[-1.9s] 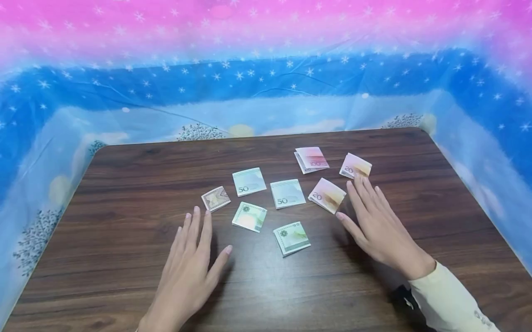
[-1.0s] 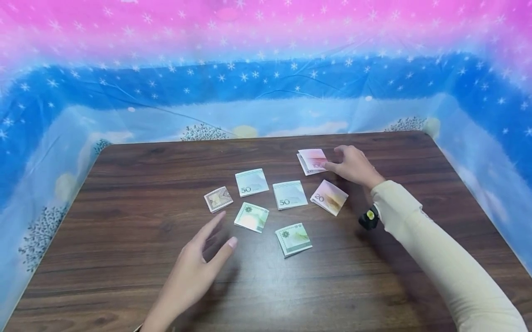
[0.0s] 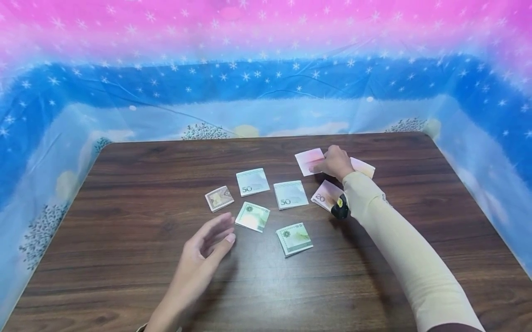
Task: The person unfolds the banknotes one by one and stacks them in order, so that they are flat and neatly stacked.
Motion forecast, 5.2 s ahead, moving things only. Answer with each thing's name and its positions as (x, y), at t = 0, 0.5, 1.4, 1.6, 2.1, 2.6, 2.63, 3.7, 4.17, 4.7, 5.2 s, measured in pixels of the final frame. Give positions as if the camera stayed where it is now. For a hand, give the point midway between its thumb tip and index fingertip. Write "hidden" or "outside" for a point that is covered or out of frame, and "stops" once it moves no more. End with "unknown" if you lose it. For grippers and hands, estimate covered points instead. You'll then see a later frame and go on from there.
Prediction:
pink 100 banknote: (311, 161) (311, 156) (312, 185) (304, 201) (285, 230) (283, 233) (283, 233) (284, 246) (288, 252) (292, 265) (293, 277)
left hand: (231, 222) (231, 223) (249, 226) (257, 226) (265, 228) (268, 230) (268, 231) (277, 240) (261, 243) (254, 251) (258, 263)
right hand: (311, 165) (317, 156) (320, 187) (313, 203) (293, 232) (289, 232) (289, 233) (281, 244) (300, 245) (305, 254) (310, 265)

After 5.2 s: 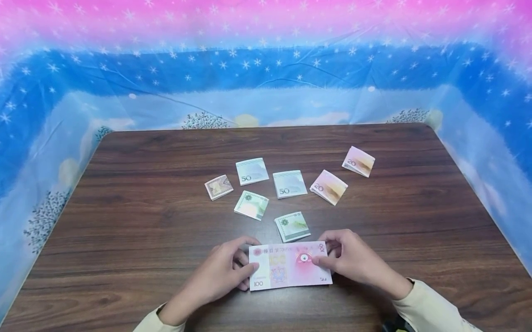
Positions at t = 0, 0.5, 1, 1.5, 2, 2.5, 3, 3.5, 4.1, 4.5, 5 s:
pale green 50 banknote: (289, 184) (289, 184) (289, 184) (289, 184) (289, 184) (290, 182) (296, 190) (302, 189) (287, 221) (280, 227) (281, 222)
left hand: (257, 251) (253, 254) (252, 252) (243, 203) (275, 197) (276, 204) (277, 208) (276, 195) (260, 216) (264, 222) (277, 219)
right hand: (307, 254) (306, 254) (306, 248) (300, 204) (299, 190) (298, 186) (300, 187) (306, 190) (294, 220) (289, 224) (277, 229)

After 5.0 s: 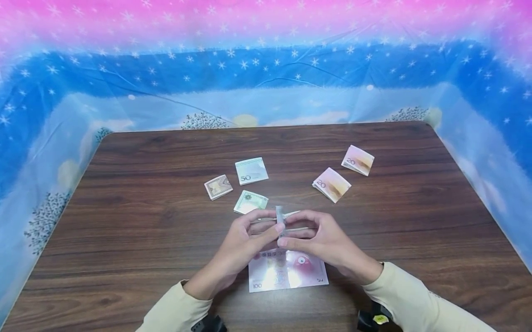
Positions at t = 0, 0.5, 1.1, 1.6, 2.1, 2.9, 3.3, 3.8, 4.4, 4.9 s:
pale green 50 banknote: (280, 221) (280, 228) (286, 229) (287, 248) (288, 266) stops
pale green 50 banknote: (252, 171) (252, 171) (252, 171) (252, 171) (252, 171) (252, 171) (252, 171) (252, 168) (263, 171) (272, 174)
left hand: (276, 219) (270, 219) (253, 225) (251, 248) (255, 258) (254, 243) (243, 198) (258, 184) (266, 192) (276, 191)
right hand: (276, 228) (283, 227) (300, 221) (311, 241) (311, 258) (310, 248) (300, 207) (282, 179) (276, 173) (278, 174)

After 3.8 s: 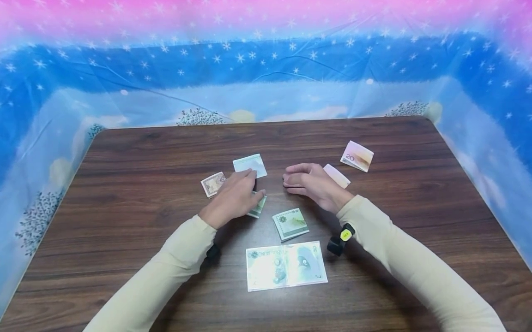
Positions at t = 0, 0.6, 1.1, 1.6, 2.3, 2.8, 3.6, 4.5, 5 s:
pale green 50 banknote: (249, 166) (261, 169) (270, 171) (280, 173) (277, 211) (277, 217) (282, 219) (287, 229) (283, 237)
left hand: (256, 182) (264, 190) (274, 188) (255, 180) (257, 209) (265, 212) (277, 213) (258, 221) (255, 229)
right hand: (281, 176) (274, 170) (276, 171) (288, 177) (288, 211) (282, 218) (276, 223) (299, 224) (307, 230)

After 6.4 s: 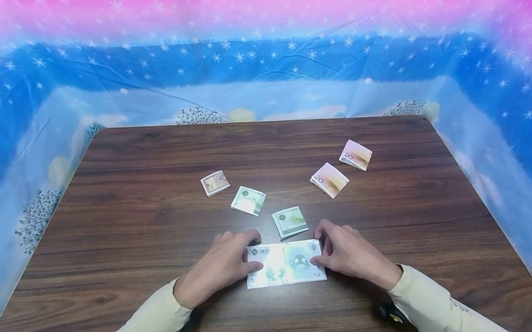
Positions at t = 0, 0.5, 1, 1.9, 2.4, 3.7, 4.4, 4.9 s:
pink and tan 20 banknote: (356, 155) (356, 155) (356, 155) (353, 157) (351, 158) (307, 206) (282, 226) (281, 224)
left hand: (257, 250) (251, 234) (246, 230) (249, 232) (251, 231) (262, 222) (264, 216) (274, 214)
right hand: (307, 246) (322, 216) (353, 170) (352, 159) (351, 157) (314, 196) (289, 218) (275, 225)

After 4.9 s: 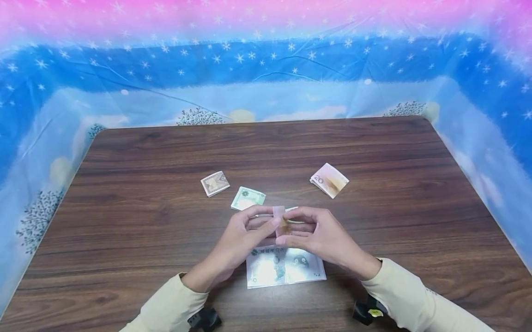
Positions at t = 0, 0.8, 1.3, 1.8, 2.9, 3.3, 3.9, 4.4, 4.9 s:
pink and tan 20 banknote: (281, 224) (281, 227) (283, 229) (283, 233) (285, 262) stops
left hand: (273, 214) (265, 216) (256, 217) (255, 222) (259, 250) (257, 250) (255, 237) (252, 229) (252, 230)
right hand: (275, 225) (285, 220) (295, 218) (297, 222) (298, 250) (301, 250) (315, 214) (330, 181) (323, 183)

